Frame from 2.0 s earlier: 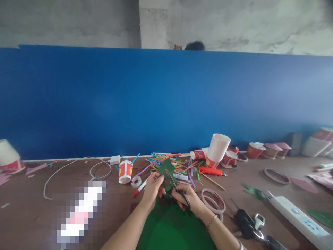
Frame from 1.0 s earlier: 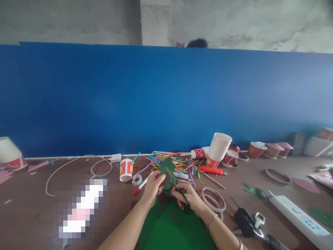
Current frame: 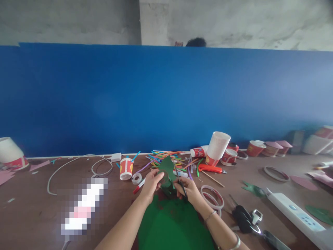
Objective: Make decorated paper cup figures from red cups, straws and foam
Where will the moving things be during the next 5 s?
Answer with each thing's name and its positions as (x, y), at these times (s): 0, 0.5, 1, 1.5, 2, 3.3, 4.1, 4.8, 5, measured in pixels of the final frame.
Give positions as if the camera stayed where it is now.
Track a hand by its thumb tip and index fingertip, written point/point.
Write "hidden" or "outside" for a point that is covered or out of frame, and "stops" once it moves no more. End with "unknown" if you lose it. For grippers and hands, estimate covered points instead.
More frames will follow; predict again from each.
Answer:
black-handled scissors: (180, 183) (183, 181) (186, 176) (184, 178) stops
dark green sheet piece: (167, 171) (169, 176) (169, 171) (169, 172) (168, 170) (168, 171) (169, 153) (188, 167) (188, 167)
left hand: (139, 172)/(137, 174) (134, 198)/(135, 197) (141, 188)/(141, 190) (141, 188)/(145, 180) (134, 175)/(137, 176) (138, 168)/(133, 160) (137, 152)/(138, 154) (138, 158)/(141, 161) (138, 160)/(145, 158)
right hand: (147, 183)/(148, 184) (152, 182)/(158, 178) (154, 177)/(160, 178) (153, 180)/(158, 175) (154, 180)/(154, 178) (161, 182)/(158, 175) stops

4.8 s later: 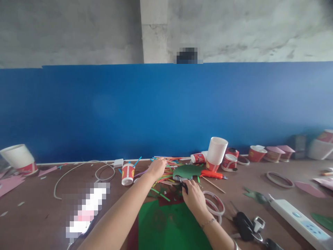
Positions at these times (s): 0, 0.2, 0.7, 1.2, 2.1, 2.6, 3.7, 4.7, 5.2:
dark green round cutout: (160, 220) (160, 220) (160, 220) (160, 220) (160, 220) (160, 220) (162, 213) (174, 184) (170, 183)
purple straw: hidden hidden hidden hidden (192, 216) (170, 173) (165, 175) stops
left hand: (138, 164)/(141, 167) (139, 166)/(145, 164) (141, 166)/(143, 170) (139, 170)/(143, 169) (135, 155)/(136, 156) (129, 161)/(128, 159) (126, 179)/(128, 182) (126, 183)/(127, 186) (128, 183)/(132, 182)
right hand: (161, 188)/(157, 183) (161, 188)/(157, 183) (161, 188)/(158, 183) (161, 188)/(158, 183) (160, 174)/(160, 181) (165, 148)/(163, 152) (136, 222)/(134, 216) (147, 186)/(148, 183) (146, 186)/(144, 182)

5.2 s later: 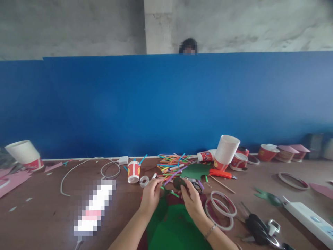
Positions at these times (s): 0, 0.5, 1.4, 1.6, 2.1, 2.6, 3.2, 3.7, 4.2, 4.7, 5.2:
dark green round cutout: (178, 183) (167, 186) (157, 178) (159, 178) (170, 181) (169, 187) hidden hidden hidden hidden hidden
red paper cup with blue straw arms: (134, 172) (134, 172) (134, 172) (134, 172) (134, 172) (135, 173) (158, 179) (161, 179) (162, 181) (158, 184) (160, 186)
thin white tape ring: (223, 203) (223, 203) (219, 196) (218, 195) (180, 177) (184, 179) (178, 167) (174, 165) (173, 164) (203, 169) (209, 182)
left hand: (135, 182)/(139, 180) (137, 184)/(137, 187) (129, 178)/(127, 179) (131, 179)/(131, 176) (142, 179)/(139, 170) (112, 159)/(114, 156) (146, 174)/(151, 161) (146, 171)/(149, 169) (145, 168)/(146, 170) (125, 154)/(127, 156) (139, 159)/(143, 163)

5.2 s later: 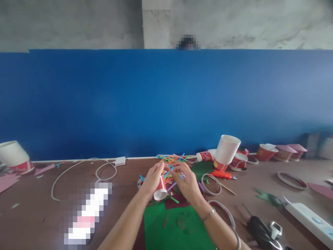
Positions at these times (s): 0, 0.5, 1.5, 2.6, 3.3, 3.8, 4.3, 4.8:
red paper cup with blue straw arms: (160, 187) (159, 186) (171, 188) (168, 198) (170, 199) (169, 185) stops
left hand: (138, 160)/(142, 164) (125, 168)/(124, 162) (143, 175)/(143, 172) (147, 180)/(148, 183) (147, 175)/(147, 176) (143, 172)/(145, 174) (144, 174)/(147, 177) (144, 174)/(149, 178)
right hand: (146, 169)/(146, 173) (139, 181)/(138, 170) (146, 172)/(145, 175) (147, 179)/(151, 183) (149, 171)/(151, 177) (149, 171)/(147, 175) (151, 172)/(150, 179) (152, 172)/(151, 179)

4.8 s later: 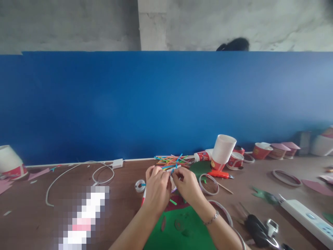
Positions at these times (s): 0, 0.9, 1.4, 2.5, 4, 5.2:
dark green round cutout: hidden hidden hidden (174, 164) (165, 170) (166, 173)
red paper cup with blue straw arms: (170, 185) (169, 184) (160, 188) (163, 193) (165, 197) (166, 198)
left hand: (142, 176)/(146, 179) (139, 176)/(144, 175) (133, 170)/(134, 169) (137, 177)/(138, 172) (142, 172)/(143, 170) (143, 174)/(143, 173)
right hand: (149, 173)/(149, 180) (145, 173)/(146, 177) (162, 171)/(160, 176) (152, 166)/(155, 168) (144, 174)/(145, 179) (145, 170)/(144, 175)

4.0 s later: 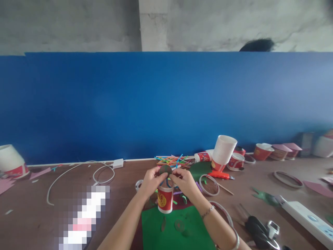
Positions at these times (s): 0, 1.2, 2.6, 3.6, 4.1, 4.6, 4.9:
dark green round cutout: (165, 171) (166, 173) (155, 166) hidden hidden (159, 166) (159, 166)
red paper cup with blue straw arms: (165, 197) (166, 198) (157, 186) (160, 186) (156, 183) stops
thin white tape ring: (209, 185) (209, 185) (209, 185) (209, 185) (211, 186) (184, 171) (180, 172)
left hand: (143, 172)/(143, 171) (143, 175)/(143, 173) (129, 166)/(125, 159) (138, 173)/(140, 162) (148, 175)/(148, 175) (147, 172)/(150, 167) (150, 176)/(152, 168)
right hand: (145, 174)/(145, 180) (145, 171)/(144, 176) (140, 232)/(135, 220) (152, 178)/(144, 173) (176, 179)/(173, 181) (158, 168)/(158, 175) (153, 170)/(151, 175)

